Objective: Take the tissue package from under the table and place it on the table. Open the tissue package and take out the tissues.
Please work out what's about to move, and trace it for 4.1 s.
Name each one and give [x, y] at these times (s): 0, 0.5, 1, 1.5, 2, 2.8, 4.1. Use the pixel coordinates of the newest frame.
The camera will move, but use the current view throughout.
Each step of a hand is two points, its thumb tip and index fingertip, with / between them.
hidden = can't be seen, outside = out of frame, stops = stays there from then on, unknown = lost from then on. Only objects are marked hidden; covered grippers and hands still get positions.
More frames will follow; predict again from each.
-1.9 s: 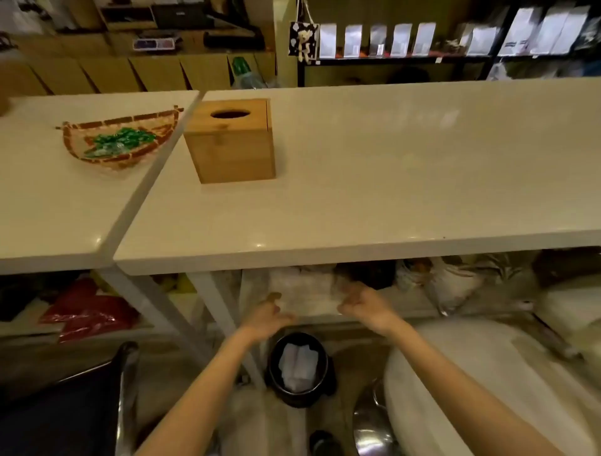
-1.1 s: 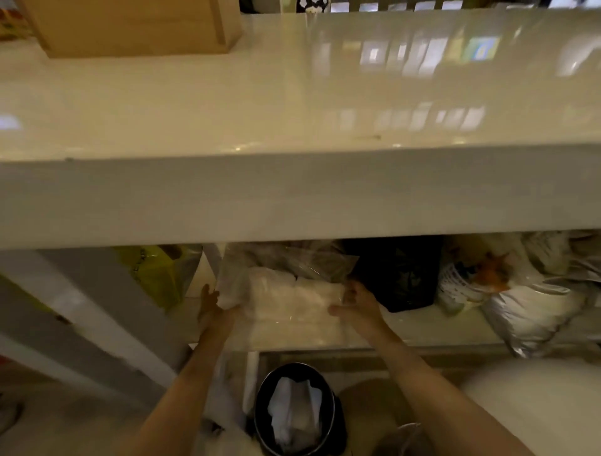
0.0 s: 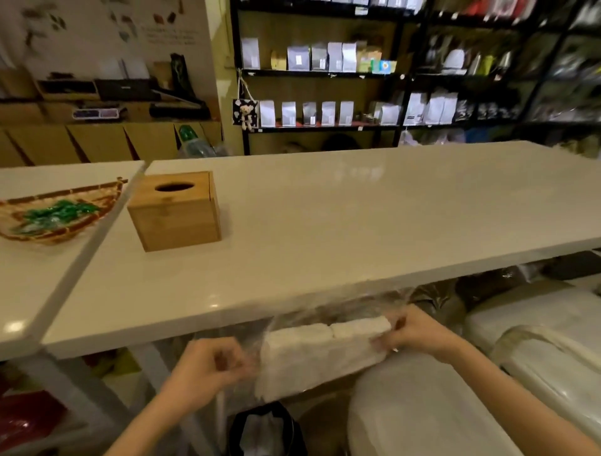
clear plastic tissue package: [315, 350] [304, 216] [300, 226] [302, 236] [302, 238] [302, 237] [313, 250]
stack of white tissues: [296, 359] [296, 240] [296, 233] [299, 239] [296, 243] [294, 232] [289, 208]
stack of white tissues: [359, 343] [358, 236] [342, 225] [343, 231] [343, 232] [339, 223] [329, 209]
left hand: [257, 372]/[247, 377] [249, 229]/[248, 228] [258, 235]/[247, 241] [335, 186]/[338, 190] [323, 174]/[338, 197] [309, 176]/[311, 194] [309, 225]/[301, 208]
right hand: [372, 347]/[370, 339] [376, 210]/[375, 203] [342, 214]/[352, 212] [337, 212]/[344, 206] [350, 195]/[349, 197] [314, 191]/[308, 190] [339, 230]/[338, 210]

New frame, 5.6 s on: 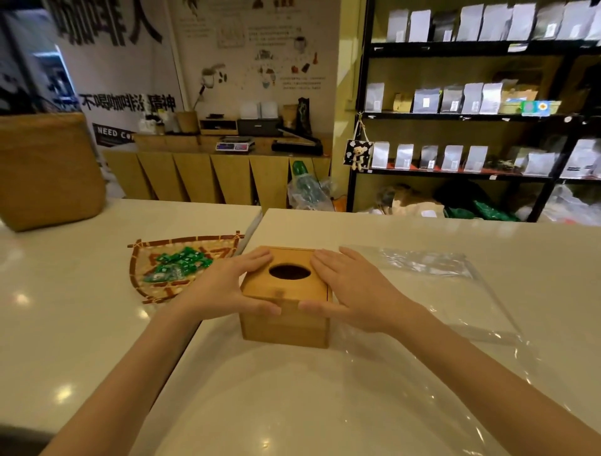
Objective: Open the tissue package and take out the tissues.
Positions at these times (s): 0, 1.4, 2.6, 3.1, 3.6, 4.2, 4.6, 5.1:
clear plastic tissue package: [437, 324] [437, 324] [461, 344] [475, 366] [430, 337] [430, 343] [426, 342] [437, 346]
stack of white tissues: [399, 296] [399, 296] [419, 309] [424, 310] [432, 319] [471, 354] [568, 449] outside
stack of white tissues: [460, 303] [460, 303] [449, 285] stops
wooden tissue box with lid: [287, 296] [292, 282] [296, 291] stops
left hand: [283, 310]/[278, 250] [279, 223]/[264, 221] [522, 424]/[512, 355] [513, 362]/[530, 340] [407, 264]/[397, 262] [387, 280]/[384, 274] [385, 287]/[384, 277] [407, 279]/[403, 285]
right hand: [298, 304]/[304, 253] [325, 228]/[318, 226] [432, 298]/[435, 267] [596, 395]/[561, 396] [426, 346]/[419, 304] [486, 393]/[465, 348] outside/[559, 439] outside

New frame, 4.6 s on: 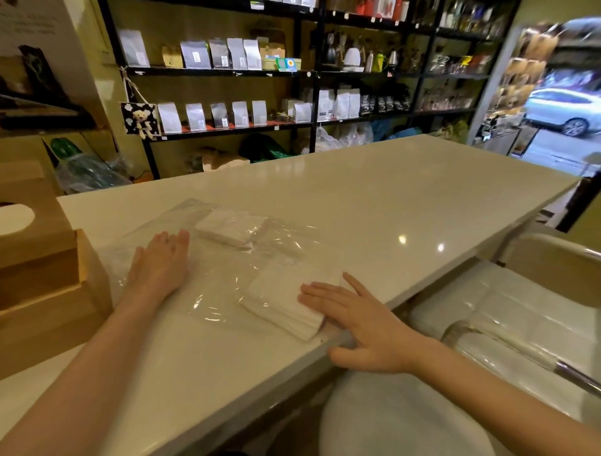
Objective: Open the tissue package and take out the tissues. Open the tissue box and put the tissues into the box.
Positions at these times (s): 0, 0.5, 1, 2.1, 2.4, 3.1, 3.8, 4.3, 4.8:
stack of white tissues: [286, 296] [340, 276] [214, 213] [8, 256] [15, 258] [39, 280] [49, 294] [49, 295] [58, 300]
left hand: [172, 246]/[174, 237] [182, 230]/[187, 237] [170, 199]/[237, 247] outside outside outside outside outside outside
right hand: [321, 344]/[295, 293] [370, 277]/[360, 261] [250, 221]/[234, 197] [39, 223]/[34, 228] [36, 211]/[36, 221] [49, 231]/[46, 234] [57, 250]/[52, 254] [53, 275]/[49, 263] [83, 279]/[75, 277]

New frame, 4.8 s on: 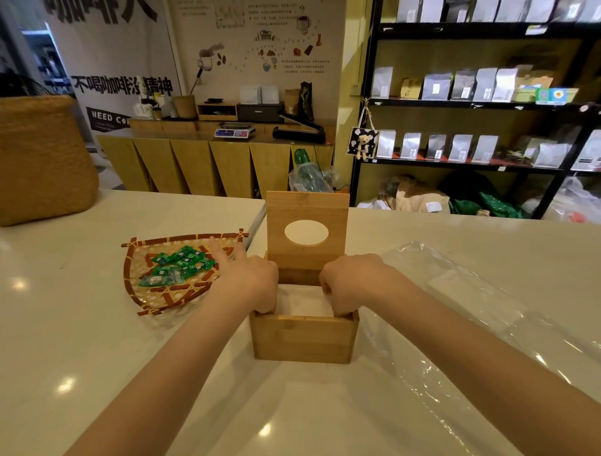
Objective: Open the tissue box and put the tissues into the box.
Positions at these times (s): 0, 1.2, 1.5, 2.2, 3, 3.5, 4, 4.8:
clear plastic tissue package: [465, 334] [465, 334] [465, 334] [514, 384] [450, 358] [447, 348] [465, 350] [450, 362]
stack of white tissues: [303, 302] [291, 294] stops
stack of white tissues: [474, 297] [474, 297] [474, 297] [474, 297] [497, 316] outside outside [581, 339]
left hand: [258, 293]/[268, 279] [491, 357]/[464, 313] [588, 434]/[577, 364] [588, 384]/outside [444, 282]/[444, 272] [450, 292]/[439, 274] [457, 287]/[449, 278] outside
right hand: [337, 302]/[329, 295] [452, 320]/[431, 276] outside [593, 422]/[564, 369] [506, 349]/[499, 314] outside outside outside

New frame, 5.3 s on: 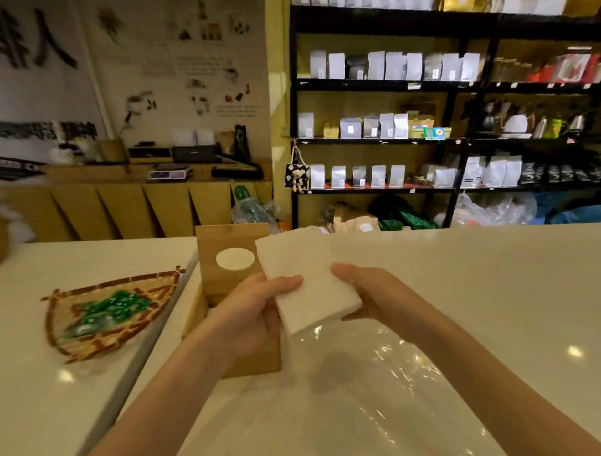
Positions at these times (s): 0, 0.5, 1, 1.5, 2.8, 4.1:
stack of white tissues: [306, 277] [243, 302] [232, 296] [230, 303] [235, 314] [234, 316]
left hand: [304, 281]/[307, 270] [214, 275]/[227, 276] [212, 281]/[205, 276] [208, 278]/[207, 291] [216, 326]/[207, 311] [207, 267]/[207, 247]
right hand: [327, 266]/[322, 272] [266, 274]/[265, 279] [260, 282]/[260, 282] [254, 277]/[260, 285] [260, 323]/[265, 307] [254, 258]/[246, 242]

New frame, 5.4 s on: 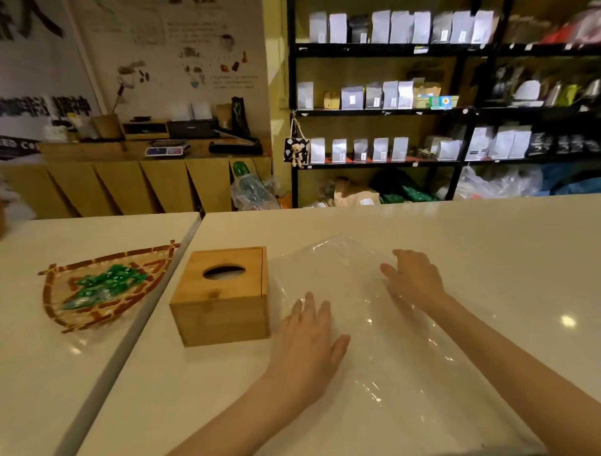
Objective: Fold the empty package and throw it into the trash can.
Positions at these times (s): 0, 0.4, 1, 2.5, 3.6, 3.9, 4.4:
clear plastic tissue package: [371, 329] [373, 332] [392, 316] [412, 309] [442, 249] [434, 252] [411, 269]
left hand: [347, 331]/[326, 294] [336, 320]/[316, 298] [337, 294]/[301, 266] [339, 239]/[341, 233] [405, 217]/[398, 203] [384, 217]/[385, 210] [351, 198]/[363, 187]
right hand: [385, 265]/[395, 258] [400, 284]/[418, 262] [433, 274]/[442, 259] [488, 253]/[486, 248] [478, 218]/[470, 212] [472, 221]/[462, 224] [477, 227]/[465, 212]

